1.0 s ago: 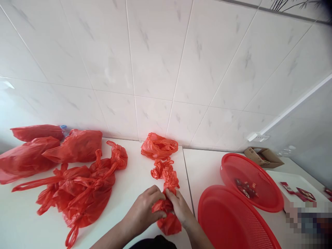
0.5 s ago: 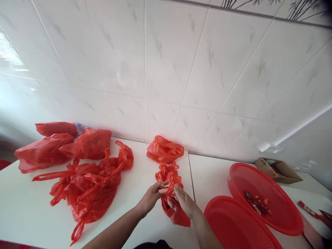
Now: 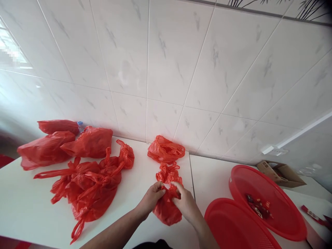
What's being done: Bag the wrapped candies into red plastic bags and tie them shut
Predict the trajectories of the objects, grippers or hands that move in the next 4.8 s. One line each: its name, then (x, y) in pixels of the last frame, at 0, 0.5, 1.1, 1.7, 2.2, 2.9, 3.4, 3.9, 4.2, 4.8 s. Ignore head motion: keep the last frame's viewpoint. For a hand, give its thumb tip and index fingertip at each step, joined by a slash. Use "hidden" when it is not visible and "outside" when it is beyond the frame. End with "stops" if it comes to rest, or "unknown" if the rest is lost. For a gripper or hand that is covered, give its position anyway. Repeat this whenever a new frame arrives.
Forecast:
red plastic bag: (168, 206) (169, 208) (167, 204) (159, 206) (142, 181) (98, 172) (104, 168) stops
red plastic bag: (174, 178) (174, 178) (174, 178) (174, 178) (174, 178) (174, 178) (179, 190) (165, 191) (170, 183) (171, 192)
left hand: (167, 191)/(166, 192) (166, 194)/(166, 196) (145, 196)/(142, 199) (160, 244)/(159, 198) (129, 188)/(132, 186) (102, 182)/(91, 175) (128, 201)/(131, 185) (167, 198)/(165, 185) (154, 173)/(153, 176) (164, 210)/(167, 201)
right hand: (174, 198)/(170, 185) (175, 196)/(171, 188) (191, 198)/(191, 195) (163, 217)/(161, 209) (165, 207)/(166, 203) (174, 206)/(173, 197) (177, 199)/(179, 193) (172, 198)/(173, 192) (189, 192)/(188, 191) (168, 195)/(168, 194)

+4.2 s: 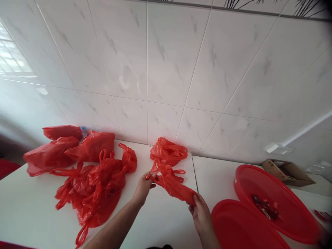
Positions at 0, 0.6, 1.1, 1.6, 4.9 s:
red plastic bag: (174, 185) (176, 194) (168, 189) (181, 207) (181, 176)
left hand: (157, 175)/(156, 179) (170, 213)/(172, 204) (156, 178)/(155, 179) (159, 204)/(152, 202) (165, 169)/(168, 169)
right hand: (194, 194)/(192, 193) (172, 198)/(172, 197) (186, 198)/(186, 198) (199, 190)/(199, 192) (201, 195)/(200, 195)

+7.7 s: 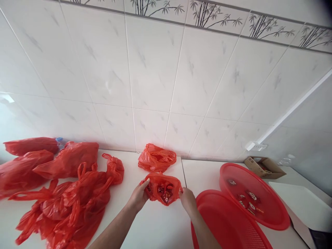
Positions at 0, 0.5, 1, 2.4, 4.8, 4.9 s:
red plastic bag: (164, 189) (161, 187) (165, 191) (159, 202) hidden (86, 181)
left hand: (151, 179)/(153, 180) (150, 183)/(151, 176) (151, 178)/(152, 168) (158, 187)/(156, 190) unknown
right hand: (180, 190)/(179, 194) (179, 170)/(181, 174) (192, 171)/(189, 178) (165, 192)/(162, 185) (175, 201)/(174, 196) (171, 202)/(168, 192)

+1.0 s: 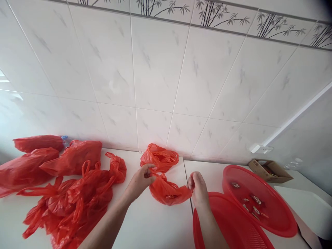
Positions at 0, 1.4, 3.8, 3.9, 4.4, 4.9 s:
red plastic bag: (169, 192) (162, 203) hidden (90, 179) (95, 178) (95, 178)
red plastic bag: hidden hidden (162, 183) (162, 183) (160, 197) (162, 202)
left hand: (154, 178)/(155, 169) (161, 188)/(158, 190) unknown
right hand: (195, 172)/(192, 179) (168, 193)/(164, 186) (177, 202)/(176, 197) (173, 203)/(170, 193) (161, 206)/(160, 206) (175, 194)/(177, 203)

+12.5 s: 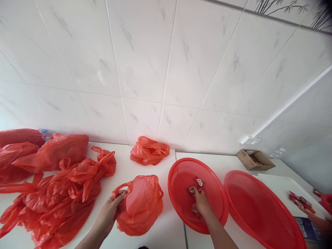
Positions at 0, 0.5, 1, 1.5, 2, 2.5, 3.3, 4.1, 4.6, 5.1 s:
red plastic bag: (140, 204) (140, 203) (143, 202) (144, 210) (141, 211) (140, 211) (139, 213) (137, 216) (135, 219) (134, 217)
handful of wrapped candies: (196, 210) (196, 210) (197, 204) (152, 199) (136, 209) stops
handful of wrapped candies: (192, 190) (192, 190) (192, 190) (192, 190) (188, 191) (185, 191) hidden hidden hidden hidden
wrapped candy: (199, 182) (199, 182) (199, 182) (199, 182) (199, 182) (199, 182) hidden hidden (141, 194) (139, 210)
left hand: (129, 192)/(128, 194) (129, 191)/(129, 191) (133, 188)/(133, 188) (134, 192)/(135, 192) (135, 193)/(135, 195) (133, 192)/(134, 192) (132, 197)/(133, 187) (128, 203)/(131, 192) (125, 203)/(125, 187) (121, 201)/(122, 185)

